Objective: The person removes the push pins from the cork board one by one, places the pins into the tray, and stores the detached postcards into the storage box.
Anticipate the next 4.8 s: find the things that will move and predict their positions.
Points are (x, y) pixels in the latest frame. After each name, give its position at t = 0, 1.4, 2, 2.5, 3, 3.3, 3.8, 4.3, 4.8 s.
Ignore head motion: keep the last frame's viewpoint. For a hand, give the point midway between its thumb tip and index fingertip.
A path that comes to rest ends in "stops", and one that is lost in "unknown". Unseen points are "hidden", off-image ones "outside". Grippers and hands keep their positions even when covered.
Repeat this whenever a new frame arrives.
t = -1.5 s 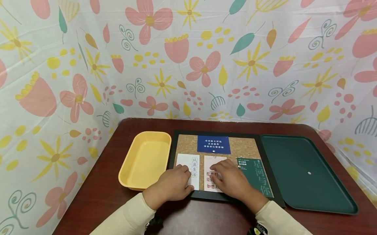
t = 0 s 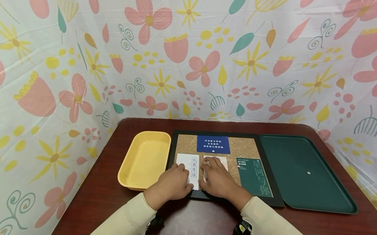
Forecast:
white postcard with moon drawing: (187, 172) (187, 169) (187, 168) (190, 167) (192, 164) stops
left hand: (193, 182) (194, 179) (193, 178) (194, 176) (194, 173) (189, 167) (172, 149) (147, 144) (135, 150)

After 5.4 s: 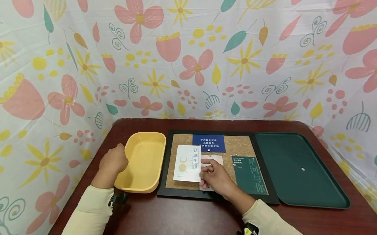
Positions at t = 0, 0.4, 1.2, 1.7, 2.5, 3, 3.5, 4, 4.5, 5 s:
white postcard with moon drawing: (188, 163) (185, 162) (180, 162) (177, 162) (173, 162) (170, 163) (167, 163) (165, 163) (163, 163) (160, 163)
right hand: (206, 167) (203, 167) (198, 166) (195, 166) (191, 166) (188, 167) (185, 167) (183, 167) (181, 167) (179, 167)

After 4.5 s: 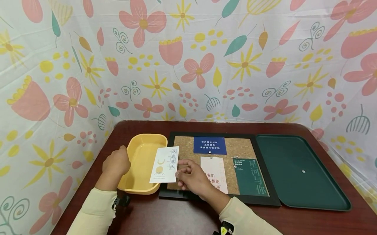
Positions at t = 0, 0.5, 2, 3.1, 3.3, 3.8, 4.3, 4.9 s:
white postcard with moon drawing: (165, 164) (161, 164) (147, 166) stops
left hand: (130, 154) (130, 154) (131, 154) (164, 152) (171, 157) (190, 170) (202, 183) (207, 188)
right hand: (182, 168) (180, 168) (188, 168) (202, 164) (205, 162) (212, 159) (220, 158) (220, 157)

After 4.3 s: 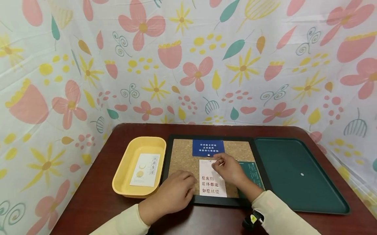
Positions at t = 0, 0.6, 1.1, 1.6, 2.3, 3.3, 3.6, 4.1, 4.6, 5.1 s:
small metal push pin: (210, 161) (210, 161) (210, 161) (210, 160) (209, 160) (210, 159) (211, 159) (214, 158) (219, 159) (223, 158)
left hand: (201, 186) (206, 191) (207, 194) stops
right hand: (219, 160) (219, 160) (218, 160) (216, 160) (215, 161) (216, 159) (217, 159) (221, 158) (226, 158) (230, 158)

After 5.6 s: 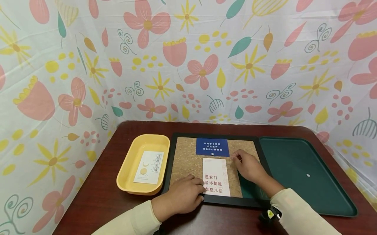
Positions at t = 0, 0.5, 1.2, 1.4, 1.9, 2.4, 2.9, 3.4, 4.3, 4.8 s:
small metal push pin: (233, 158) (238, 158) (244, 159) (245, 159) (250, 160) (255, 161) (261, 162) (266, 164) (278, 174) (278, 174)
right hand: (239, 158) (244, 159) (251, 160) (253, 161) (257, 161) (262, 161) (267, 162) (273, 163) (280, 164) (279, 163)

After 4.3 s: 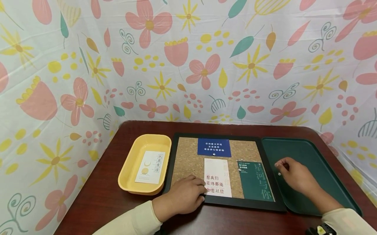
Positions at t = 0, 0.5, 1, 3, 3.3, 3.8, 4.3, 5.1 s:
right hand: (283, 165) (282, 164) (279, 166) (255, 169) (252, 170) (248, 171) (243, 172) (237, 176)

